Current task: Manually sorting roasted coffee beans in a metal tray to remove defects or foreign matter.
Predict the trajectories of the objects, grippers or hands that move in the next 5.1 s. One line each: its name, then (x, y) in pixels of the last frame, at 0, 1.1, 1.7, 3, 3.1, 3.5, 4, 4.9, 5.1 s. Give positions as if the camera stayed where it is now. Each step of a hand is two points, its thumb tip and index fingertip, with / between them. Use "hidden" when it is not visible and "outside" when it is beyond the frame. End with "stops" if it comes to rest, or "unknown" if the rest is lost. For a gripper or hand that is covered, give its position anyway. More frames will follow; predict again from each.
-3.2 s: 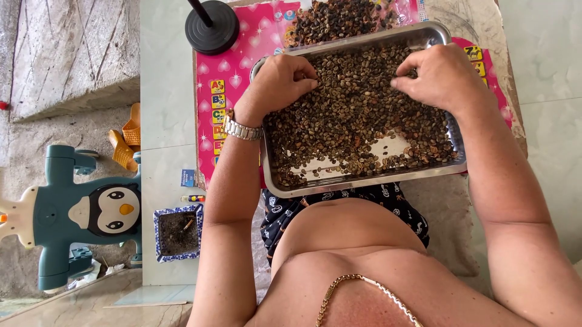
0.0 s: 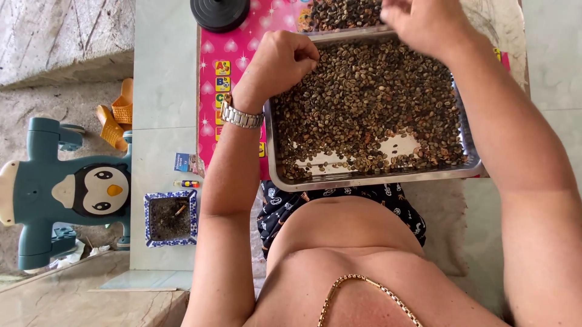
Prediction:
small bunch of dark coffee beans: hidden (368, 72) (364, 74) (355, 81) (357, 77) (350, 98) (361, 85) (351, 75) (351, 78)
left hand: (309, 63)/(315, 60) (317, 85)/(324, 83) (299, 58)/(304, 51) (271, 78)/(270, 79) (302, 79)/(300, 76) (298, 27)/(293, 43) (304, 76)/(315, 74) (313, 83)/(320, 82) (319, 67)/(319, 63)
right hand: (389, 8)/(387, 10) (365, 81)/(352, 72) (359, 77)/(359, 73) (346, 82)/(345, 82) (349, 80)/(348, 78) (338, 111)/(341, 105) (353, 91)/(347, 83) (349, 76)/(341, 71) (346, 79)/(348, 81)

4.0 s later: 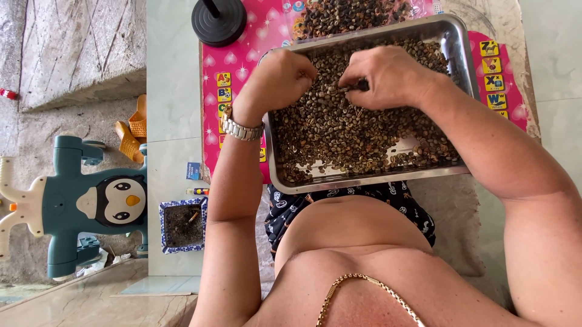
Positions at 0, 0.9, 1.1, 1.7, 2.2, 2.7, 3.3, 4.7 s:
small bunch of dark coffee beans: (360, 85) (350, 77) (350, 79) (363, 62) hidden hidden hidden hidden
left hand: (302, 81)/(313, 78) (313, 86)/(320, 85) (317, 71)/(316, 67) (317, 71)/(322, 69) (313, 74)/(316, 74) (315, 76)/(319, 73) (304, 47)/(309, 55) (268, 67)/(271, 59)
right hand: (352, 92)/(346, 85) (348, 77)/(340, 74) (346, 81)/(347, 82) (356, 61)/(351, 61) (345, 65)/(335, 66) (345, 66)/(344, 69) (380, 38)/(374, 31) (365, 47)/(366, 49)

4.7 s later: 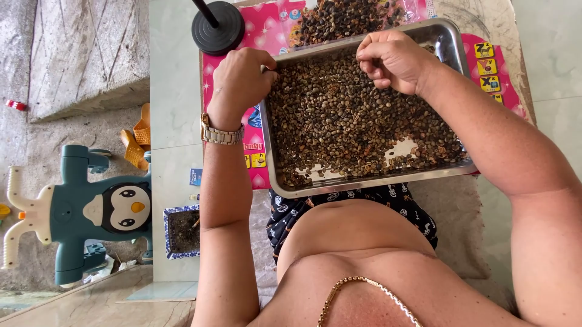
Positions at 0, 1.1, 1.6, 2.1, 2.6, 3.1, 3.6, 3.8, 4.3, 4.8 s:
left hand: (268, 76)/(271, 69) (291, 104)/(289, 94) (292, 72)/(306, 61) (307, 88)/(322, 89) (323, 91)/(330, 82) (330, 86)/(335, 82) (317, 56)/(307, 67) (311, 84)/(318, 82) (315, 90)/(320, 86) (308, 56)/(311, 59)
right hand: (361, 55)/(363, 56) (383, 121)/(396, 58) (395, 87)/(391, 65) (382, 85)/(371, 79) (355, 78)/(351, 79) (352, 69)/(352, 70) (353, 88)/(355, 89) (356, 84)/(356, 86) (366, 57)/(360, 59) (366, 88)/(365, 86)

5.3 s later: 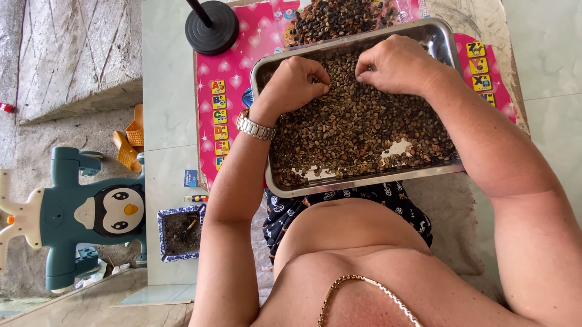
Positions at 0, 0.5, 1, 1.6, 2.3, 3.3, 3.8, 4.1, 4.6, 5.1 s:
left hand: (323, 91)/(327, 85) (326, 87)/(327, 85) (312, 95)/(318, 94) (313, 95)/(319, 93) (320, 95)/(320, 95) (314, 95)/(320, 92) (332, 103)/(342, 93) (332, 99)/(337, 100) (294, 92)/(303, 87) (298, 82)/(308, 78)
right hand: (364, 75)/(364, 76) (360, 47)/(361, 56) (373, 67)/(366, 65) (367, 84)/(363, 81) (364, 85)/(364, 88) (372, 72)/(365, 71) (366, 86)/(371, 84) (377, 45)/(380, 53) (340, 95)/(336, 92) (342, 88)/(344, 87)

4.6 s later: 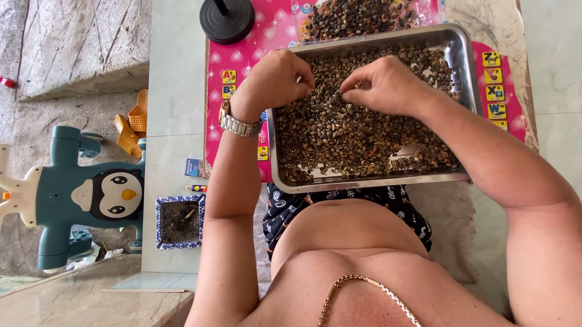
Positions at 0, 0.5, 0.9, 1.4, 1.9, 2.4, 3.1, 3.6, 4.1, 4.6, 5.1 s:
small bunch of dark coffee beans: (360, 86) (366, 82) (376, 60) hidden hidden hidden hidden hidden hidden hidden hidden
left hand: (303, 90)/(313, 86) (306, 81)/(316, 78) (317, 82)/(319, 78) (306, 39)/(303, 52) (316, 79)/(322, 77) (317, 87)/(318, 86) (322, 93)/(322, 91) (323, 94)/(321, 91) (322, 87)/(321, 85) (326, 63)/(327, 63) (321, 79)/(327, 74)
right hand: (348, 96)/(344, 93) (350, 89)/(353, 88) (361, 64)/(360, 62) (330, 84)/(329, 86) (362, 43)/(364, 49) (340, 81)/(334, 84) (344, 92)/(345, 90) (345, 92)/(350, 93) (347, 99)/(353, 95) (350, 61)/(351, 64) (348, 50)/(356, 66)

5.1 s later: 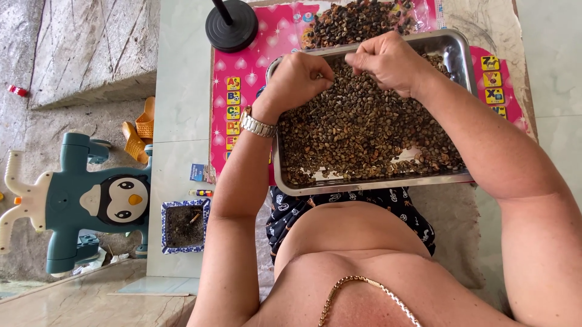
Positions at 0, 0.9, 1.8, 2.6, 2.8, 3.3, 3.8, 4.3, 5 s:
left hand: (325, 85)/(330, 81) (328, 94)/(330, 89) (332, 90)/(336, 87) (330, 94)/(336, 88) (335, 95)/(335, 91) (337, 97)/(337, 95) (335, 97)/(333, 98) (336, 79)/(332, 79) (334, 93)/(332, 90)
right hand: (350, 58)/(358, 73) (357, 93)/(359, 94) (350, 86)/(354, 88) (353, 91)/(350, 94) (351, 93)/(356, 92) (358, 57)/(360, 68) (345, 72)/(345, 85) (323, 213)/(361, 210) (386, 207)/(370, 195)

